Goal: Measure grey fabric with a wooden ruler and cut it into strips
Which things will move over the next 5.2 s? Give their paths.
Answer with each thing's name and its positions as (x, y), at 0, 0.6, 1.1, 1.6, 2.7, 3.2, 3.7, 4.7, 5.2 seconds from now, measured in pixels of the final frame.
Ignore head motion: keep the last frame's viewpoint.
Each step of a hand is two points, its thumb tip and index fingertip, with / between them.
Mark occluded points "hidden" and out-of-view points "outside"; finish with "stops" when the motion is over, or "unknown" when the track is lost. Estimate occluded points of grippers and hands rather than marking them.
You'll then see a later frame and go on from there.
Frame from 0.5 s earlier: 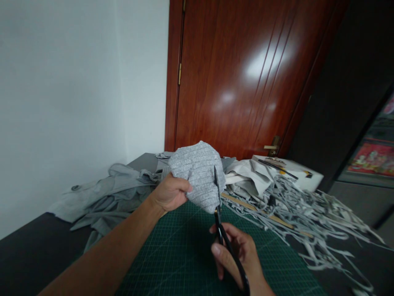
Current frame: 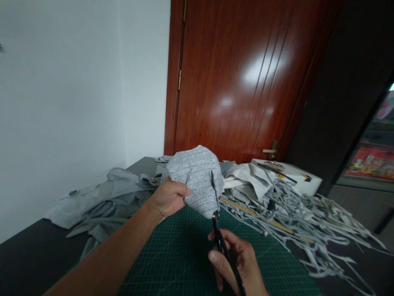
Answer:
black tailor scissors: (219, 234) (219, 233) (222, 232) (223, 232) (225, 233) (228, 235) (229, 236) (228, 231) (230, 229)
grey ribbed fabric piece: hidden (198, 179) (202, 183) (203, 184) (207, 185) (210, 187) (210, 189) hidden (206, 192)
right hand: (207, 255)/(206, 243) (209, 255)/(207, 239) (213, 253)/(209, 236) (215, 252)/(209, 236) (219, 252)/(211, 235) (229, 256)/(213, 238) (228, 249)/(213, 237) (218, 250)/(214, 236) (223, 248)/(219, 243)

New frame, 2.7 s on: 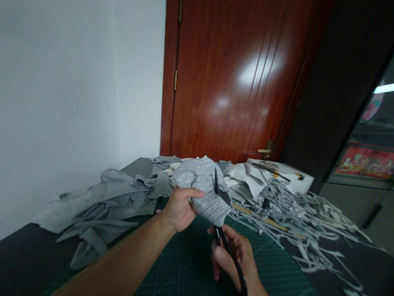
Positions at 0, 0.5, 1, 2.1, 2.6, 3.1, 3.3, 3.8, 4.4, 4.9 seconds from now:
black tailor scissors: (220, 233) (223, 235) (224, 235) (223, 231) (224, 229) (224, 228) (226, 225) stops
grey ribbed fabric piece: (202, 186) (205, 188) (205, 189) hidden (201, 193) (200, 193) (200, 195) (197, 198) (196, 204) (195, 204)
left hand: (207, 194)/(211, 173) (209, 203)/(214, 177) (210, 202)/(218, 180) unknown
right hand: (213, 252)/(207, 235) (223, 255)/(208, 239) (223, 249)/(209, 238) (213, 250)/(209, 237) (218, 248)/(214, 243) (216, 249)/(214, 242) (223, 250)/(215, 239) (222, 250)/(215, 238) (224, 246)/(216, 235) (218, 245)/(212, 239)

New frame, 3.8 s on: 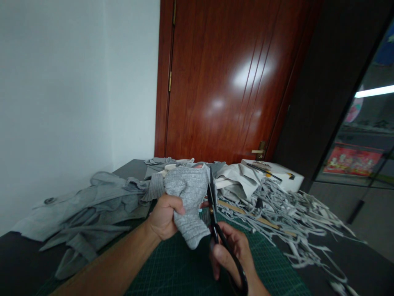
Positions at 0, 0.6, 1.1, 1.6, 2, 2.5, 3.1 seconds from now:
black tailor scissors: (215, 225) (217, 225) (217, 225) (218, 224) (217, 224) (234, 215) (251, 229)
grey ribbed fabric piece: (190, 200) (189, 205) (188, 205) (188, 209) (186, 209) (175, 204) hidden
left hand: (186, 213)/(200, 174) (183, 215)/(208, 187) (180, 215)/(206, 193) (181, 216)/(206, 181) (179, 215)/(207, 186) (177, 206)/(194, 180) unknown
right hand: (214, 250)/(208, 240) (216, 247)/(209, 237) (211, 246)/(205, 240) (217, 243)/(208, 234) (210, 242)/(205, 236) (219, 223)/(223, 212) (257, 244)/(246, 226)

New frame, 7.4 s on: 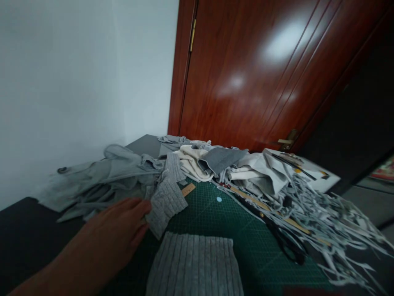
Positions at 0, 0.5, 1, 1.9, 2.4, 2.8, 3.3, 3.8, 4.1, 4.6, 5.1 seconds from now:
wooden ruler: (187, 190) (136, 216) (117, 215) (206, 217) (250, 230) (305, 246) (203, 234) (202, 232) (197, 237) (193, 238) (204, 245)
light blue tailor's chalk: (219, 199) (219, 199) (219, 199) (219, 199) (219, 199) (219, 199) (221, 200) (222, 201) (243, 227) (243, 231) (250, 240)

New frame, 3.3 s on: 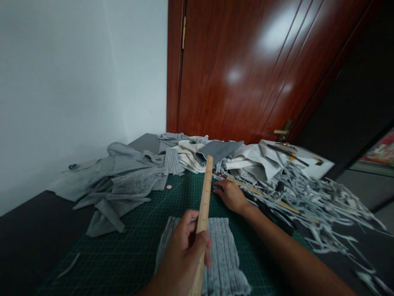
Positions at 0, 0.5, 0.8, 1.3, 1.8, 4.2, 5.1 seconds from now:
wooden ruler: (203, 222) (201, 220) (197, 225) (193, 226) (204, 231) (230, 230) (213, 235)
light blue tailor's chalk: (216, 188) (217, 189) (234, 209) (233, 212) (240, 219) hidden hidden
left hand: (211, 228)/(208, 227) (208, 226)/(203, 220) (205, 225)/(197, 215) (211, 226)/(200, 215) (223, 244)/(208, 213) (236, 290)/(240, 277) (202, 243)/(214, 226)
right hand: (215, 190)/(212, 186) (218, 186)/(217, 192) (231, 202)/(231, 207) (231, 203)/(232, 209) (226, 220)/(226, 220) (232, 203)/(236, 217) (213, 219)/(219, 238)

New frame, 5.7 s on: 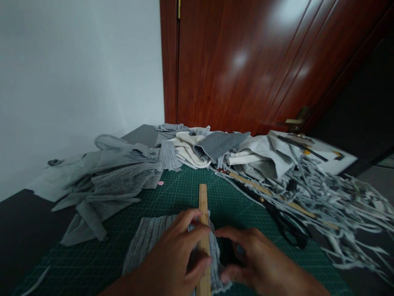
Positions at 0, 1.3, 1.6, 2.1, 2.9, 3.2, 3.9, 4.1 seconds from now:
left hand: (201, 261)/(215, 240) outside/(211, 226) outside/(215, 223) outside/(214, 230) outside/(216, 227) outside/(213, 233) outside/(213, 227) outside/(211, 226)
right hand: (219, 282)/(209, 245) (217, 289)/(205, 238) (215, 294)/(205, 241) (217, 294)/(206, 235) outside/(203, 239) outside/(203, 237) (219, 294)/(207, 244) (223, 295)/(206, 242)

